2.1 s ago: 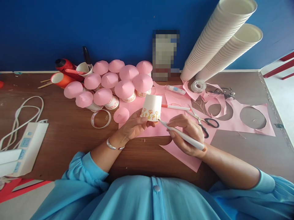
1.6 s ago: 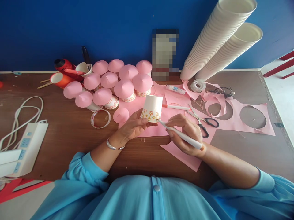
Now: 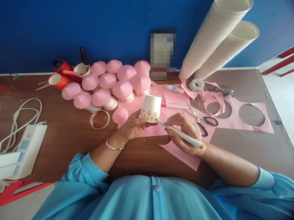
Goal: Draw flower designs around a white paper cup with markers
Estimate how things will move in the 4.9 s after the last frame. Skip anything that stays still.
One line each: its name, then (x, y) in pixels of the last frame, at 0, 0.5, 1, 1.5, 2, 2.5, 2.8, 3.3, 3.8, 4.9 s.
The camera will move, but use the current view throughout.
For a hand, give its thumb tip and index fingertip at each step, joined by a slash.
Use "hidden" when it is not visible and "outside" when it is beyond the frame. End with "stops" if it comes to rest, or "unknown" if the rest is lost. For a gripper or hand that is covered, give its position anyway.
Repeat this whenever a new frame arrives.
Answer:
white paper cup with flower drawings: (151, 109) (150, 108) (150, 108) (151, 109) (148, 107) (149, 107) (152, 110) (156, 114) (151, 113) (148, 109)
white marker with ochre end: (180, 134) (180, 135) (181, 135) (182, 135) (183, 133) (184, 129) (179, 117) (175, 116) (183, 118) (179, 133)
left hand: (147, 119)/(154, 112) (147, 118)/(153, 112) (146, 118)/(152, 112) (148, 120)/(153, 112) (145, 118)/(151, 106) (146, 117)/(151, 111) (148, 120)/(155, 113) (160, 132)/(160, 114) (154, 127)/(158, 113) (150, 122)/(153, 109)
right hand: (168, 129)/(165, 127) (168, 130)/(164, 129) (168, 130)/(165, 129) (168, 130)/(165, 129) (171, 132)/(164, 126) (172, 127)/(166, 123) (158, 129)/(168, 108) (158, 129)/(163, 109) (165, 131)/(170, 107) (168, 132)/(164, 128)

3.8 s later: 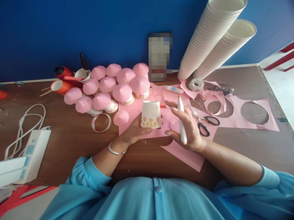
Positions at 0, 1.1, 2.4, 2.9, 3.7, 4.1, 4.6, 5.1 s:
white marker with ochre end: (182, 120) (179, 135) (180, 135) (182, 133) stops
left hand: (154, 129)/(158, 115) (150, 124)/(153, 110) (151, 126)/(152, 112) (151, 126)/(153, 112) (151, 126)/(154, 112) (150, 124)/(153, 113) (148, 123)/(153, 107) (147, 122)/(153, 111)
right hand: (165, 133)/(169, 108) (168, 133)/(164, 130) (169, 132)/(165, 132) (171, 131)/(167, 130) (170, 131)/(167, 131) (171, 132)/(168, 131) stops

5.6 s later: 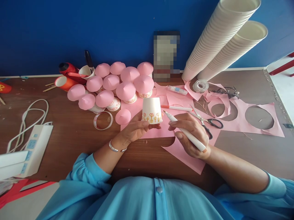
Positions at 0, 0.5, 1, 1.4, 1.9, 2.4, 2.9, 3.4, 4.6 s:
white paper cup with flower drawings: (152, 111) (149, 107) (146, 104) (147, 103) (150, 104) (150, 110) stops
white marker with ochre end: (185, 131) (188, 117) (166, 117) (163, 114) (164, 116) (181, 114) (185, 125) (182, 125) (172, 118)
ochre marker cap: hidden hidden hidden hidden hidden (163, 117) (154, 122) (154, 121) (150, 119)
left hand: (150, 122)/(156, 108) (149, 121)/(151, 107) (155, 118)/(148, 104) (155, 115)/(143, 101) (157, 118)/(146, 102) (151, 123)/(139, 113) (154, 122)/(154, 121) (151, 118)/(152, 119) (149, 120)/(149, 119)
right hand: (176, 133)/(169, 125) (175, 120)/(172, 114) (165, 120)/(155, 118) (158, 119)/(155, 117) (164, 118)/(153, 118) (170, 119)/(169, 119) (178, 141)/(170, 125) (184, 123)/(173, 124) (177, 118)/(173, 117)

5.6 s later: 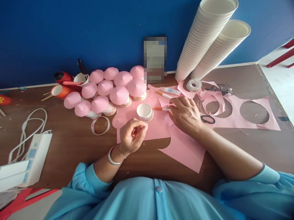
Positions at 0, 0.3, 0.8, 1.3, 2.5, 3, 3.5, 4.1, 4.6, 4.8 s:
white marker with red end: (168, 109) (174, 110) (169, 121) (179, 95) (181, 101) (177, 107) (173, 116) (169, 127) (170, 133) (171, 131)
red marker cap: (158, 108) (158, 108) (151, 127) (144, 123) (155, 127) stops
left hand: (145, 127)/(147, 126) (157, 136)/(156, 126) (152, 129)/(154, 126) (145, 124)/(147, 120) (132, 110)/(141, 106) (132, 110)/(144, 106) (132, 109)/(143, 106) (135, 108)/(147, 107) (135, 111)/(147, 109) (136, 111)/(145, 110)
right hand: (171, 109)/(169, 111) (170, 111)/(168, 111) (165, 124)/(165, 123) (184, 98)/(183, 96) (184, 99)/(175, 98) (177, 104)/(172, 105) (164, 115)/(166, 117) (156, 127)/(157, 129) (154, 130)/(157, 131) (155, 128)/(159, 131)

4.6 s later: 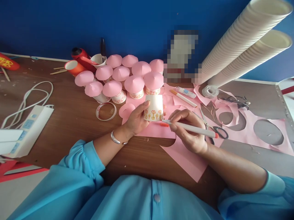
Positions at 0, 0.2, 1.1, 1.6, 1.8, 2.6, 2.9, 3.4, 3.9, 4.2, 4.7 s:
white marker with red end: (191, 128) (193, 127) (189, 129) (188, 130) (187, 130) (188, 129) (189, 131) (188, 131) (187, 131) (188, 130) (192, 121)
left hand: (151, 101)/(161, 103) (152, 101)/(160, 103) (151, 102)/(163, 104) (153, 102)/(163, 104) (152, 102)/(163, 104) (151, 102)/(162, 106) (151, 101)/(162, 106) (153, 102)/(162, 107) (153, 104)/(163, 109) (154, 103)/(163, 108) (149, 100)/(160, 102)
right hand: (170, 123)/(173, 126) (173, 121)/(175, 126) (170, 124)/(171, 128) (168, 124)/(169, 129) (168, 124)/(169, 127) (169, 123)/(171, 126) (168, 126)/(170, 129) (168, 126)/(169, 129) (167, 125)/(168, 127) (168, 125)/(170, 128) (179, 112)/(172, 110)

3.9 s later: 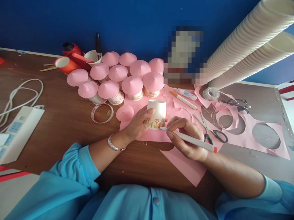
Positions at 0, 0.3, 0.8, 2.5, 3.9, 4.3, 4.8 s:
white paper cup with flower drawings: (156, 115) (155, 115) (152, 111) (157, 106) (161, 111) stops
white marker with red end: (189, 139) (190, 139) (194, 129) (215, 140) (200, 137) (199, 136) (201, 138)
left hand: (154, 108)/(163, 113) (154, 107)/(163, 112) (149, 104)/(160, 105) (160, 120)/(163, 101) (164, 125)/(167, 109) stops
right hand: (167, 131)/(169, 135) (169, 132)/(171, 136) (181, 118)/(173, 115) (196, 132)/(186, 121) (179, 130)/(177, 130) (179, 129)/(177, 128) (179, 131)/(177, 131)

